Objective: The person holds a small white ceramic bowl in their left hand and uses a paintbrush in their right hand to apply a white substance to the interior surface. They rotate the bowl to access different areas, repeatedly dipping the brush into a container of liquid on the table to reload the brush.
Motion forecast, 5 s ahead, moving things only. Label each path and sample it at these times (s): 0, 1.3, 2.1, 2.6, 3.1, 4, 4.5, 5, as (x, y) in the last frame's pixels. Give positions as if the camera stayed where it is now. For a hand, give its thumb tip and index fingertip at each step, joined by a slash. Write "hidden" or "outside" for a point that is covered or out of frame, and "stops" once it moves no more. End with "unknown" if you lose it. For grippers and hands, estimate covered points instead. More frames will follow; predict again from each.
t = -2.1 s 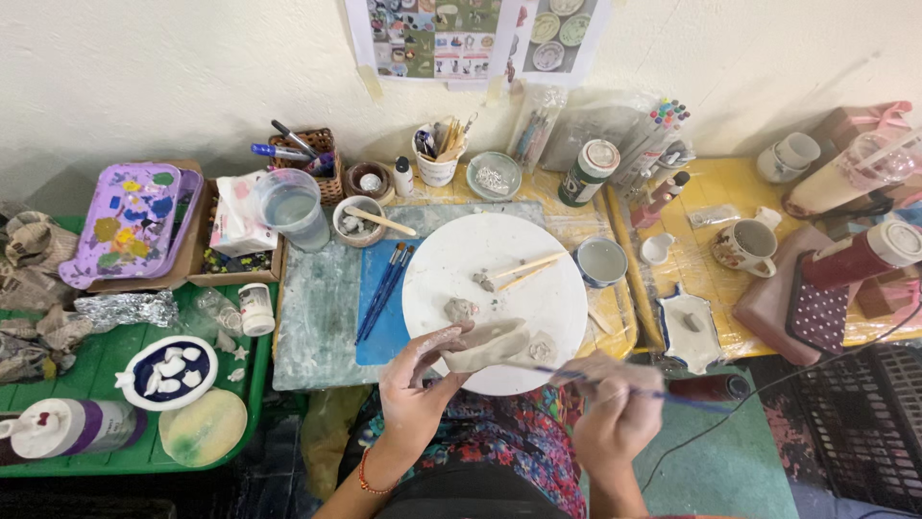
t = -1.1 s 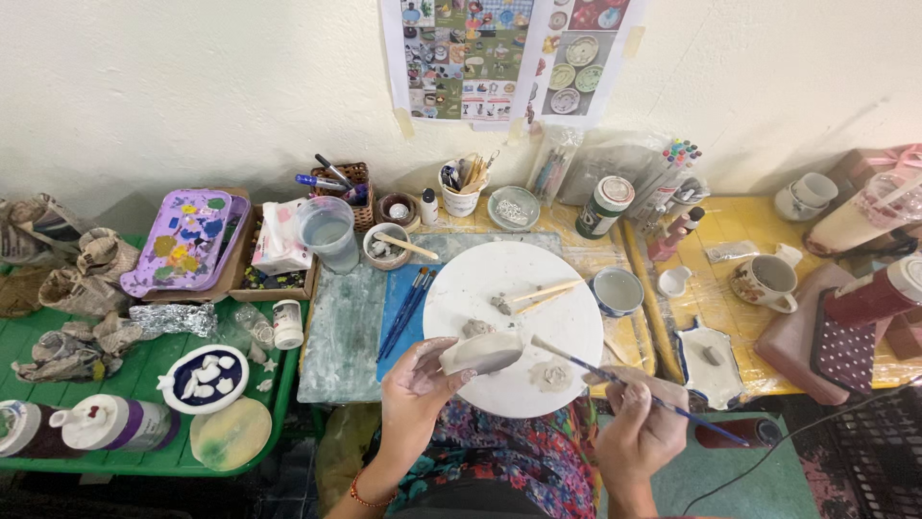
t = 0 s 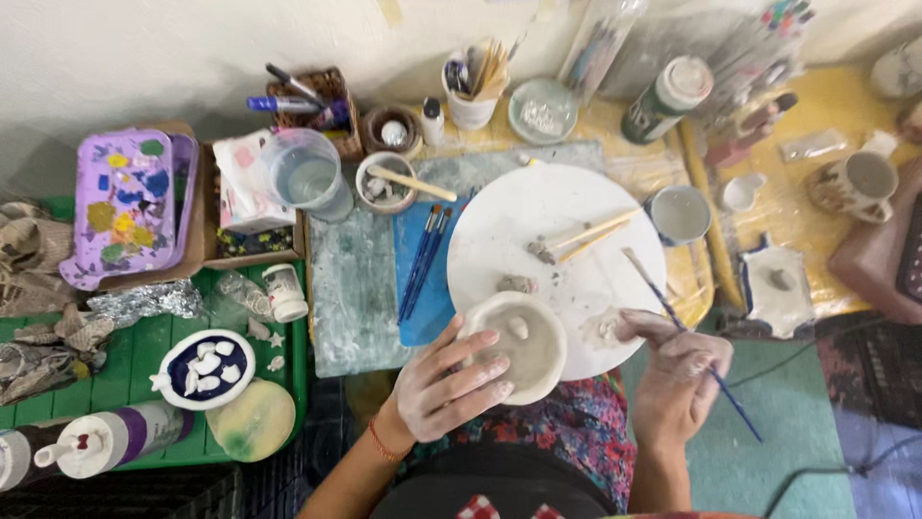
small white clay bowl: (514, 347) (519, 343) (539, 376) (535, 389) (511, 356) (514, 352) (516, 349) (531, 356)
blue clay-smeared paintbrush: (691, 343) (603, 361) (719, 353) (699, 282) (639, 396) (640, 425) (658, 415) (638, 436)
left hand: (495, 393)/(504, 382) (464, 358)/(497, 298) (485, 347)/(548, 329) (490, 366)/(522, 353) (464, 351)/(506, 315) (468, 344)/(509, 306) (470, 342)/(510, 305) (479, 340)/(535, 311)
right hand: (703, 358)/(678, 343) (511, 415)/(579, 349) (723, 351)/(717, 350) (682, 275)/(680, 269) (651, 410)/(658, 398) (616, 400)/(624, 398) (642, 404)/(639, 393) (684, 464)/(689, 446)

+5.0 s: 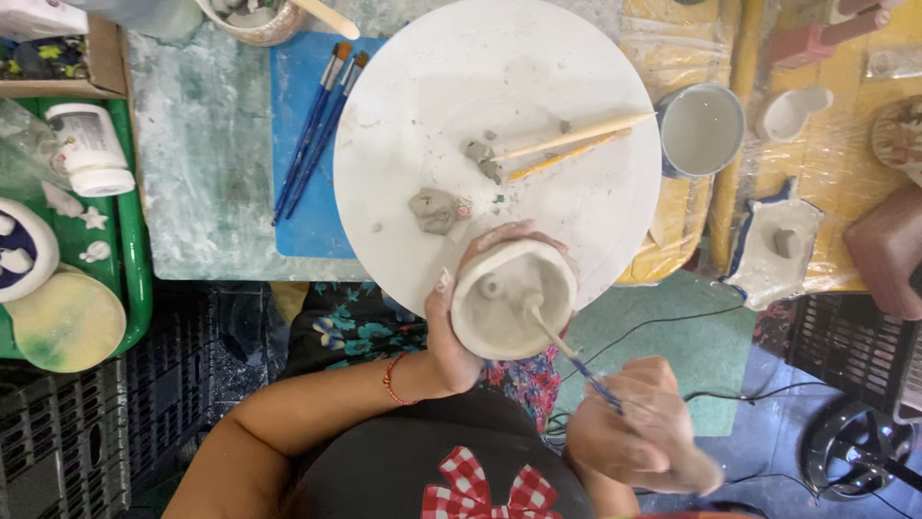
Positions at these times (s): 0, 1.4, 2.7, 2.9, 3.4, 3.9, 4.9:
blue clay-smeared paintbrush: (617, 407) (595, 378) (578, 377) (559, 385) (636, 392) (581, 389) (608, 386)
left hand: (446, 271)/(530, 229) (452, 266)/(531, 225) (452, 268)/(523, 223) (456, 269)/(528, 223) (447, 267)/(522, 238) (454, 257)/(539, 232) (480, 271)/(550, 219)
right hand: (666, 465)/(670, 427) (596, 399)/(614, 367) (571, 370)/(583, 351) (543, 382)/(559, 359) (620, 384)/(619, 357) (565, 384)/(574, 359) (597, 391)/(609, 355)

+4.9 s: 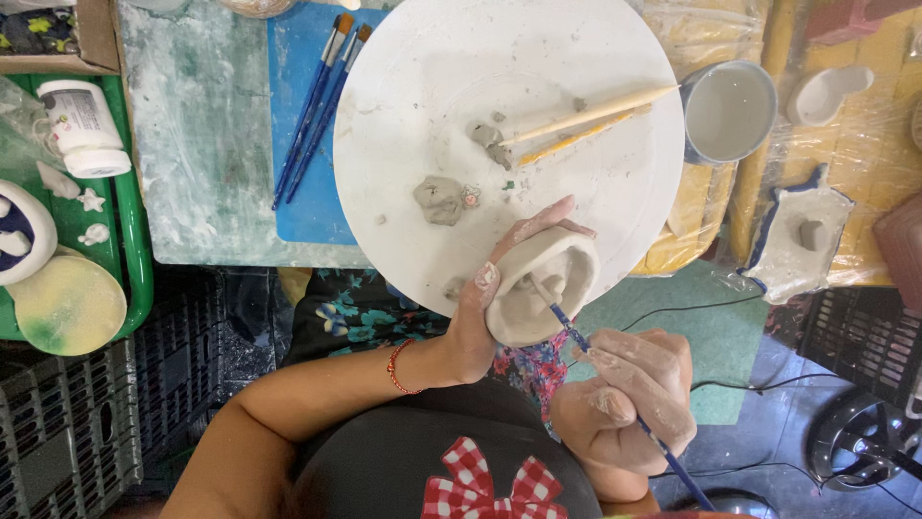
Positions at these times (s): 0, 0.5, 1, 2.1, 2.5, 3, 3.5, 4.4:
blue clay-smeared paintbrush: (622, 389) (592, 410) (634, 397) (731, 376) (717, 376) (649, 418) (556, 415) (606, 407)
left hand: (491, 263)/(566, 208) (486, 253)/(562, 204) (482, 248)/(570, 210) (491, 251)/(586, 230) (495, 252)/(586, 229) (485, 246)/(588, 240) (487, 246)/(580, 240) (486, 248)/(579, 242)
right hand: (612, 395)/(624, 357) (590, 405)/(593, 373) (645, 399)/(614, 370) (736, 367)/(711, 343) (725, 370)/(693, 347) (675, 438)/(670, 407) (543, 396)/(555, 399) (615, 421)/(585, 382)

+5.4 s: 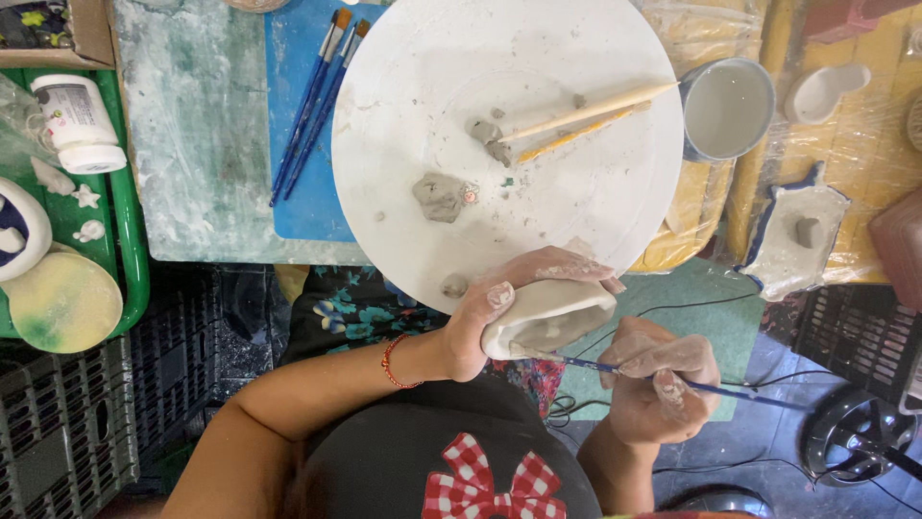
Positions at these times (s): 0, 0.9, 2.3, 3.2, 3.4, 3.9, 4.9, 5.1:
small white clay bowl: (547, 319) (544, 316) (511, 294) (513, 289) (520, 291) (521, 294) (531, 318) (531, 319)
blue clay-smeared paintbrush: (666, 381) (648, 369) (701, 362) (686, 399) (713, 394) (785, 204) (648, 355) (661, 367)
left hand: (507, 280)/(592, 287) (499, 285)/(585, 276) (443, 290)/(515, 252) (453, 281)/(523, 252) (459, 282)/(532, 252) (463, 283)/(537, 245) (472, 299)/(558, 287) (470, 300)/(558, 290)
right hand: (674, 372)/(644, 364) (663, 357)/(637, 350) (715, 357)/(698, 344) (720, 446)/(713, 408) (754, 419)/(737, 391) (795, 206)/(795, 209) (663, 342)/(657, 348) (679, 350)/(672, 352)

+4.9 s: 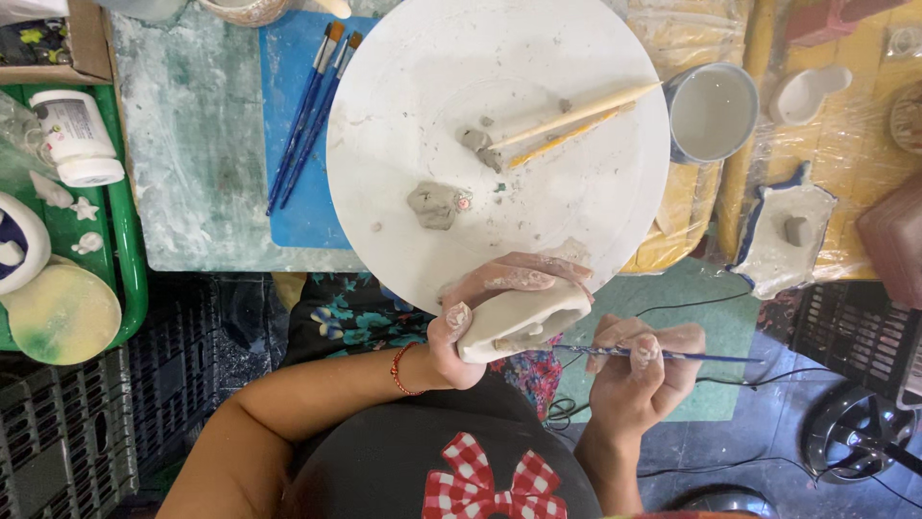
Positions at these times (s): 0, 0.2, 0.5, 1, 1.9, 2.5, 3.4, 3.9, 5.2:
blue clay-smeared paintbrush: (641, 355) (654, 366) (664, 410) (658, 415) (656, 418) (612, 424) (585, 419) (572, 424) (622, 413)
left hand: (464, 303)/(549, 290) (463, 304)/(549, 292) (472, 309)/(558, 297) (482, 315)/(572, 307) (474, 295)/(561, 294) (463, 268)/(548, 264) (462, 273)/(546, 277) (461, 264)/(547, 273) (465, 276)/(547, 289)
right hand: (655, 341)/(650, 347) (671, 349)/(665, 351) (683, 395)/(679, 387) (672, 402)/(670, 398) (661, 400)/(681, 402) (631, 421)/(652, 410) (603, 430)/(597, 409) (576, 430)/(578, 417) (617, 417)/(611, 399)

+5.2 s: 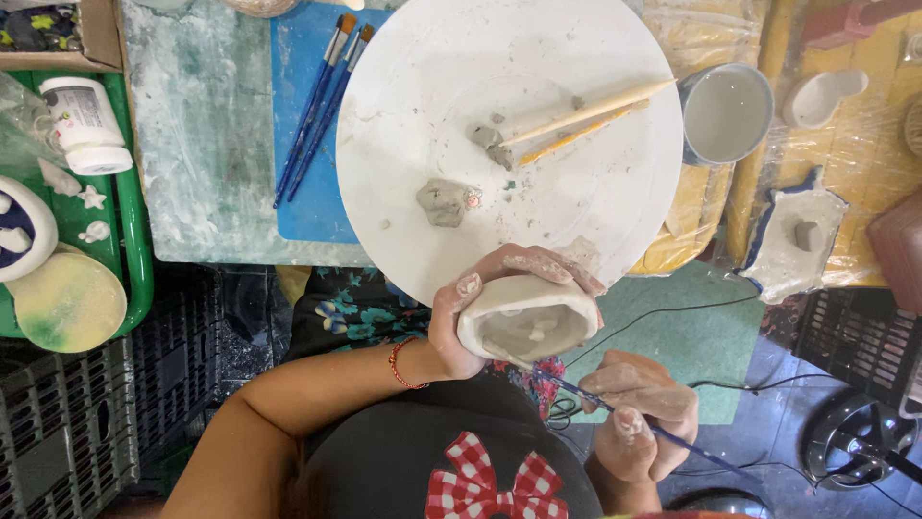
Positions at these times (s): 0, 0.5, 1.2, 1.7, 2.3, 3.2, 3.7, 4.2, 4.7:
blue clay-smeared paintbrush: (627, 414) (663, 421) (792, 414) (768, 200) (625, 404) (668, 429) (629, 421) (652, 423) (656, 435)
left hand: (474, 273)/(555, 287) (465, 274)/(544, 281) (471, 267)/(552, 273) (479, 267)/(560, 266) (459, 255)/(554, 251) (483, 268)/(561, 278) (499, 289)/(574, 290) (493, 284)/(568, 287) (483, 264)/(564, 270)
right hand: (622, 418)/(616, 399) (696, 409)/(692, 402) (820, 424)/(817, 397) (780, 188)/(771, 204) (641, 412)/(621, 383) (678, 425)/(664, 406) (634, 452)/(651, 424) (657, 433)/(639, 411) (686, 443)/(688, 427)

